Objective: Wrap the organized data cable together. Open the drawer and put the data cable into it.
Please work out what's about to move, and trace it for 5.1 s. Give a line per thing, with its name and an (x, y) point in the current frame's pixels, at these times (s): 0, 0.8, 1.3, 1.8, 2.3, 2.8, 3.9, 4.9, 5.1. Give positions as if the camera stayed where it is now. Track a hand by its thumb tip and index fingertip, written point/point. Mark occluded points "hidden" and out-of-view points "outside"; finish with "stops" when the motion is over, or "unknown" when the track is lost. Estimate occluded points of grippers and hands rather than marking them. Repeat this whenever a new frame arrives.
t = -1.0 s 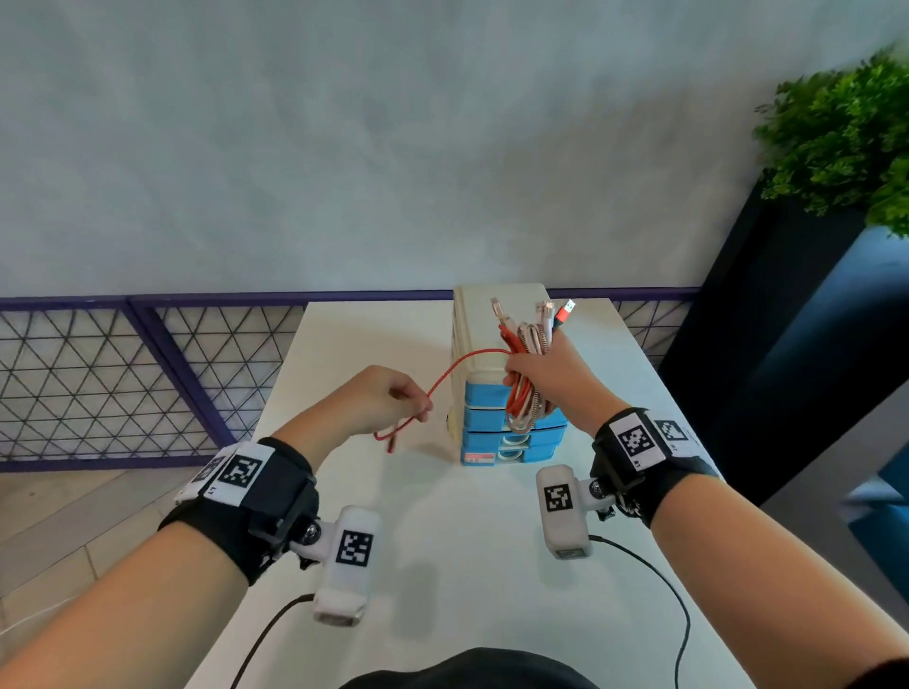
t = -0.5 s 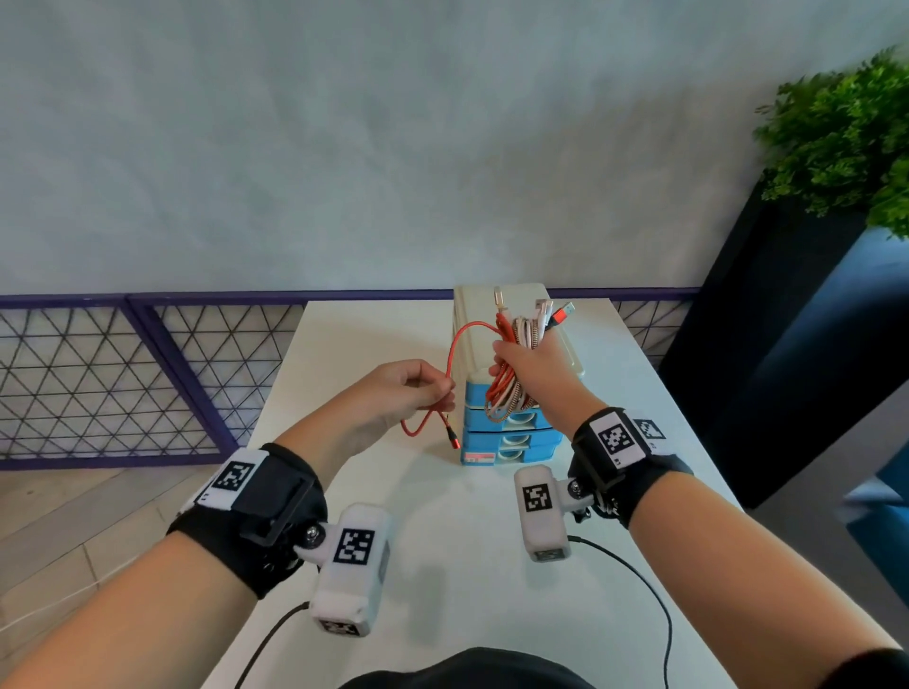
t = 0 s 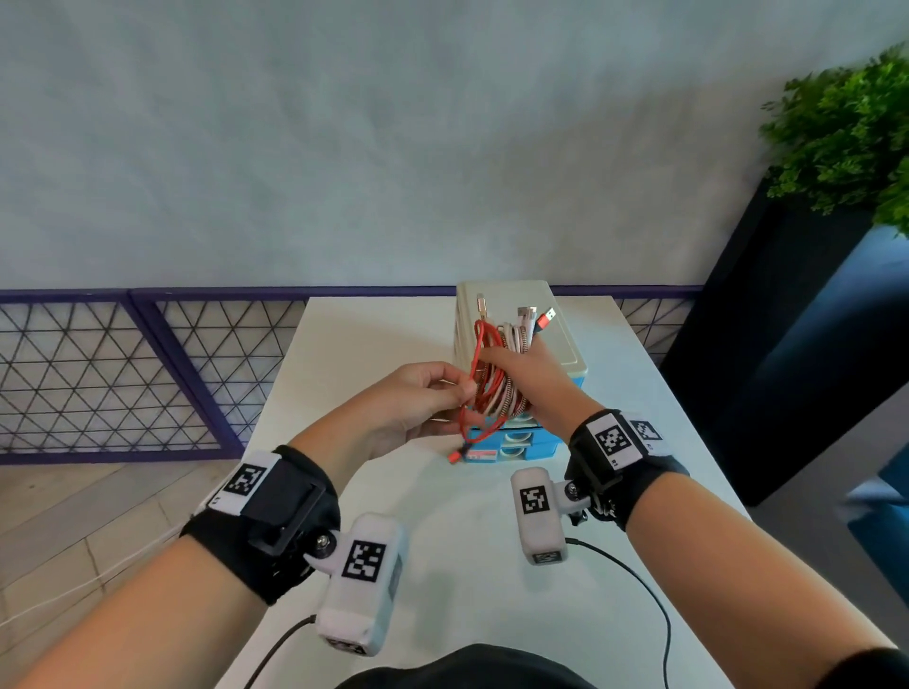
bundle of red and white data cables: (501, 374) (557, 341) (493, 399) (494, 385) (498, 389) (494, 434) (529, 420) (574, 368) (582, 354)
blue plastic drawer: (516, 393) (516, 393) (516, 393) (516, 393) (516, 393) (516, 393) (516, 393) (537, 410) (542, 432)
left hand: (475, 387)/(474, 387) (445, 446)/(443, 472) (469, 384)/(462, 390) (462, 370)/(467, 374) (439, 378)/(436, 348) (462, 401)/(472, 378) (508, 358)/(502, 360) (508, 400)/(523, 354) (501, 439)/(517, 361)
right hand: (480, 352)/(482, 350) (537, 319)/(547, 313) (460, 390)/(455, 379) (462, 346)/(466, 367) (475, 388)/(471, 390) (457, 435)/(453, 442) (547, 432)/(537, 393) (600, 395)/(603, 385) (604, 382)/(610, 373)

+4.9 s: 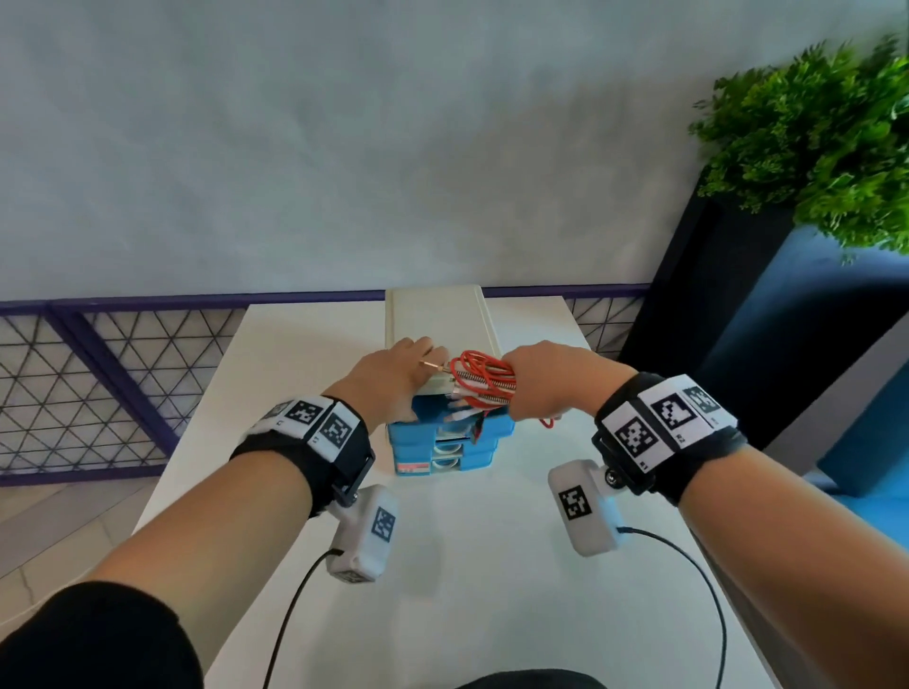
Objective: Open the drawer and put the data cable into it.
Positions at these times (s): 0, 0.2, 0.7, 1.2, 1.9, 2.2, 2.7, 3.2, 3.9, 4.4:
bundle of red and white data cables: (484, 379) (493, 365) (475, 424) (435, 419) (432, 421) (436, 405) (443, 418) (436, 409) (432, 422) hidden
blue plastic drawer: (452, 423) (457, 447) (454, 465) (427, 470) (427, 470) (427, 470) (427, 470) (427, 470) (449, 470) (445, 406)
left hand: (425, 414)/(442, 364) (417, 455)/(438, 371) (427, 461)/(441, 356) (424, 409)/(437, 405) (420, 416)/(433, 405) (422, 422)/(434, 400) (427, 420)/(434, 408) (429, 421)/(426, 374) (434, 486)/(440, 375) (421, 392)/(431, 380)
right hand: (510, 407)/(514, 397) (516, 394)/(521, 384) (512, 433)/(514, 428) (462, 438)/(468, 430) (444, 438)/(464, 406) (435, 439)/(469, 403) (429, 435)/(481, 409) (405, 428)/(462, 413) (434, 448)/(429, 445) (462, 371)/(447, 377)

